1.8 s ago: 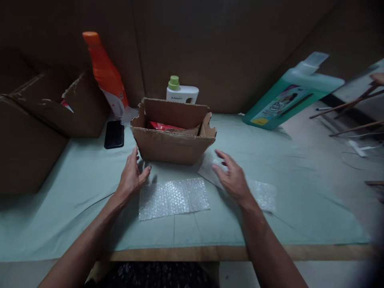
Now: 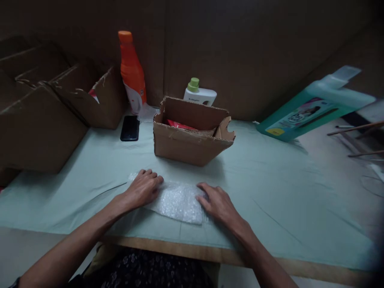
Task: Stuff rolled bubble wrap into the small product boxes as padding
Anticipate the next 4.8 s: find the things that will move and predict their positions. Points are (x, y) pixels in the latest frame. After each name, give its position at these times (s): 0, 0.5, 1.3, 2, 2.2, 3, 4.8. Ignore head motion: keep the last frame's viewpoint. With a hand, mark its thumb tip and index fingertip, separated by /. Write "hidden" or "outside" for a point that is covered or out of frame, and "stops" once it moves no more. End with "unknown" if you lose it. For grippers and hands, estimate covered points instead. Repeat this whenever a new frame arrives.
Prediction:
long bubble wrap strip: (174, 201) (173, 201) (181, 214) (170, 195) (172, 196) (167, 199) (247, 94)
short bubble wrap strip: (173, 200) (173, 200) (179, 214) hidden hidden hidden hidden
small open cardboard box with red packet: (190, 136) (191, 132) (189, 124) (189, 124) (189, 124) (189, 124) (189, 132)
left hand: (154, 187)/(160, 184) (161, 145)/(159, 131) (165, 183)/(170, 178) (155, 225)/(160, 202) (160, 211)/(159, 188) (156, 213)/(157, 192) (160, 144)/(171, 145)
right hand: (200, 194)/(196, 186) (203, 151)/(204, 148) (197, 224)/(197, 201) (195, 229)/(187, 214) (190, 235)/(187, 218) (176, 216)/(172, 207) (251, 102)/(253, 92)

